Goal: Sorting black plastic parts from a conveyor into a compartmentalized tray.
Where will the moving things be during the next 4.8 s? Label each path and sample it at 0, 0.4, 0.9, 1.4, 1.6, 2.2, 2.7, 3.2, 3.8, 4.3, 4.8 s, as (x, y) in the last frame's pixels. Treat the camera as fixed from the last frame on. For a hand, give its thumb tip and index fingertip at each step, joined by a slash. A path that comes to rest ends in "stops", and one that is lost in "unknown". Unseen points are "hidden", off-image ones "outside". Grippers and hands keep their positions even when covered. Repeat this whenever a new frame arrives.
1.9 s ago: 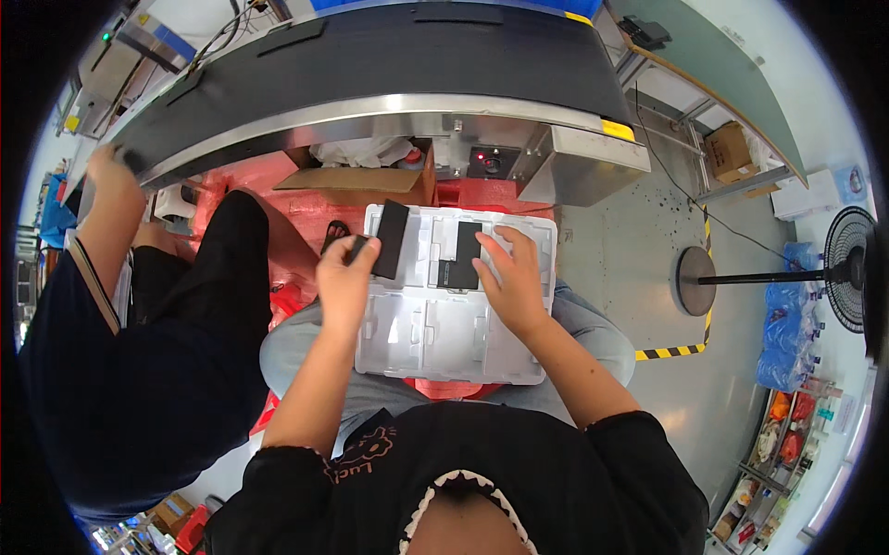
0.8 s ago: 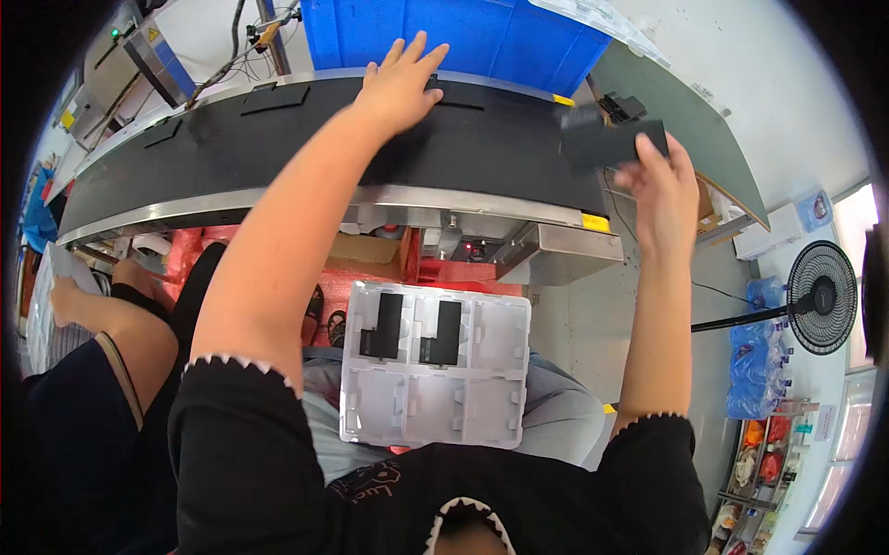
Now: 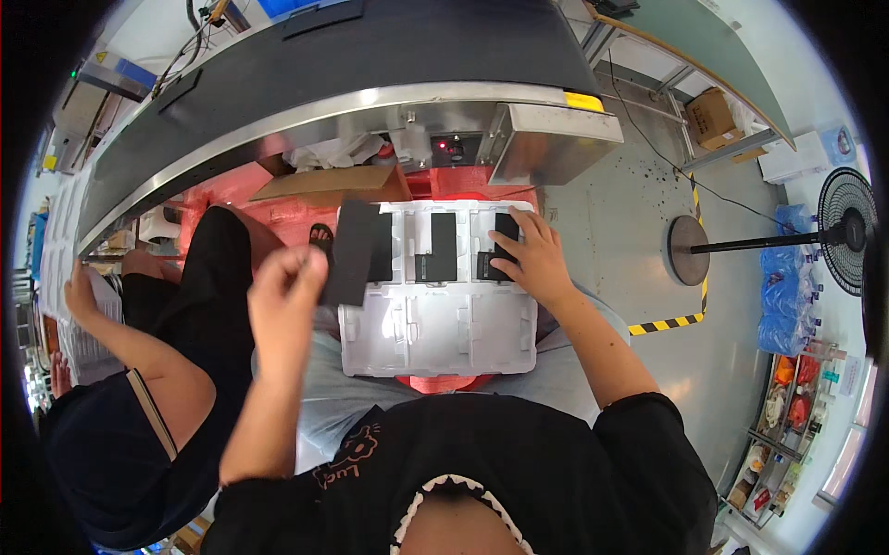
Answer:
black plastic part: (351, 253) (377, 328) (379, 328) (379, 329) (379, 329) (379, 329) (379, 329) (379, 329) hidden hidden hidden
black plastic part: (322, 18) (398, 2) outside outside (549, 97) (513, 327) (506, 328) (498, 358) hidden hidden hidden
black plastic part: (178, 92) (178, 92) (178, 92) (332, 16) (341, 40) (413, 233) (447, 333) (440, 337) (435, 375) hidden hidden
white six-compartment tray: (61, 243) (61, 243) (61, 243) (61, 243) (61, 243) (61, 243) (61, 243) (61, 243) (358, 265) (445, 313) (438, 293)
left hand: (323, 255)/(322, 255) (364, 342)/(354, 337) (375, 333)/(343, 310) (316, 18)/outside (341, 17)/outside (371, 204)/(358, 205) (440, 341)/(424, 328) (437, 339)/(414, 331) (217, 300)/(248, 275) (346, 274)/(336, 260) (353, 274)/(344, 259)
right hand: (501, 260)/(497, 234) (509, 297)/(489, 269) outside outside (584, 75)/(602, 55) (505, 358)/(505, 323) (504, 367)/(506, 334) (497, 299)/(515, 255) (490, 349)/(454, 334) (500, 366)/(494, 343) (527, 284)/(528, 271)

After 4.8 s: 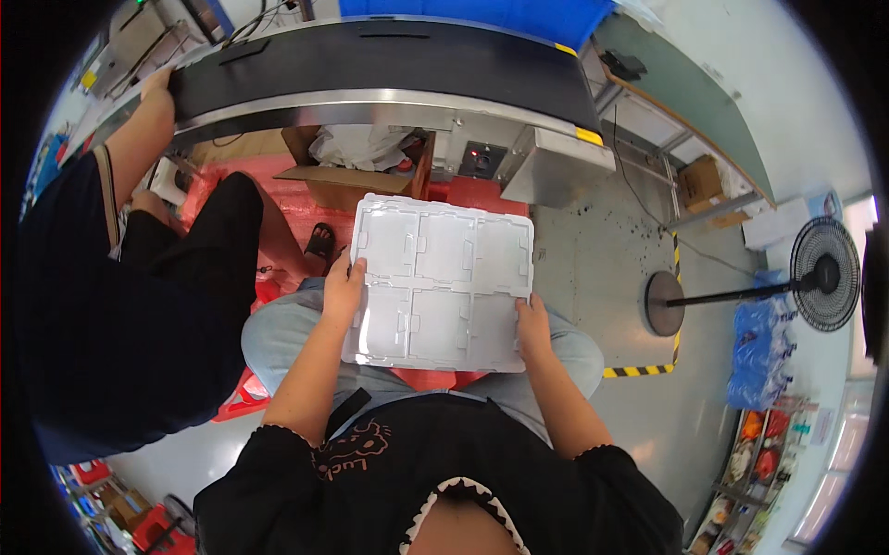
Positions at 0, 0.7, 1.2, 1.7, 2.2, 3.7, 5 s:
black plastic part: (394, 29) (394, 29) (501, 35) (452, 202) (447, 240) stops
black plastic part: (244, 51) (244, 51) (244, 51) (395, 17) (369, 143) (385, 230) (385, 230)
black plastic part: hidden (187, 70) (187, 70) (187, 70) (187, 70) (497, 38) (501, 250)
black plastic part: hidden hidden hidden (228, 48) (228, 48) (228, 48) (361, 297)
left hand: (361, 259)/(355, 246) (371, 271)/(353, 261) (346, 38)/(354, 15) (410, 22)/(395, 12) (353, 152)/(353, 159) (368, 52)/(346, 19) (351, 300)/(346, 302)
right hand: (517, 299)/(519, 289) (560, 91)/(560, 116) (528, 46)/(556, 53) (471, 217)/(470, 190) (433, 302)/(441, 264) (494, 38)/(537, 40) (493, 310)/(489, 275)

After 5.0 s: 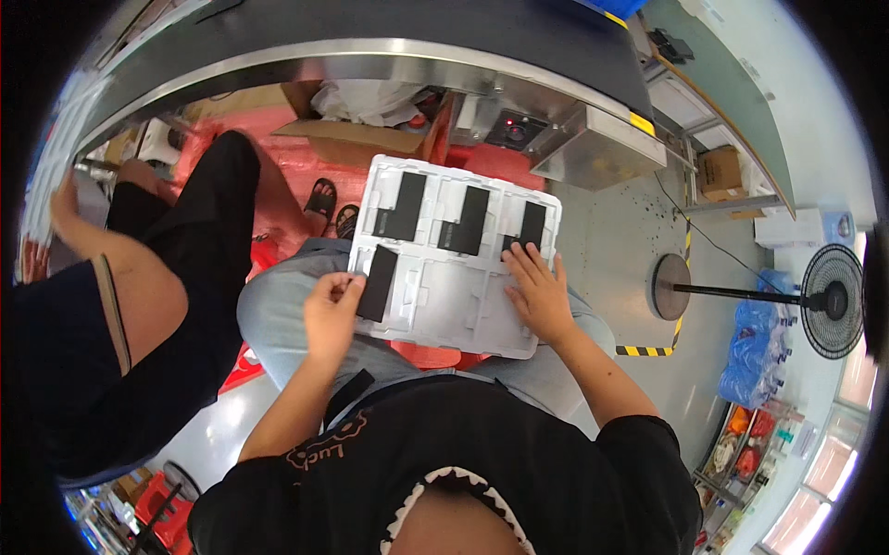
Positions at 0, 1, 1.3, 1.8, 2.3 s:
black plastic part: (375, 283) (383, 273) (391, 279) (408, 258) (408, 258)
black plastic part: outside outside (548, 0) (618, 12) (660, 228)
black plastic part: (218, 8) (218, 8) (218, 8) outside outside
left hand: (360, 276)/(355, 278) (408, 288)/(369, 264) (406, 297)/(373, 275) (422, 257)/(395, 221) (515, 1)/outside
right hand: (511, 291)/(511, 255) (584, 22)/(606, 16) (567, 4)/(598, 16) (641, 7)/(654, 14) (681, 239)/(692, 210)

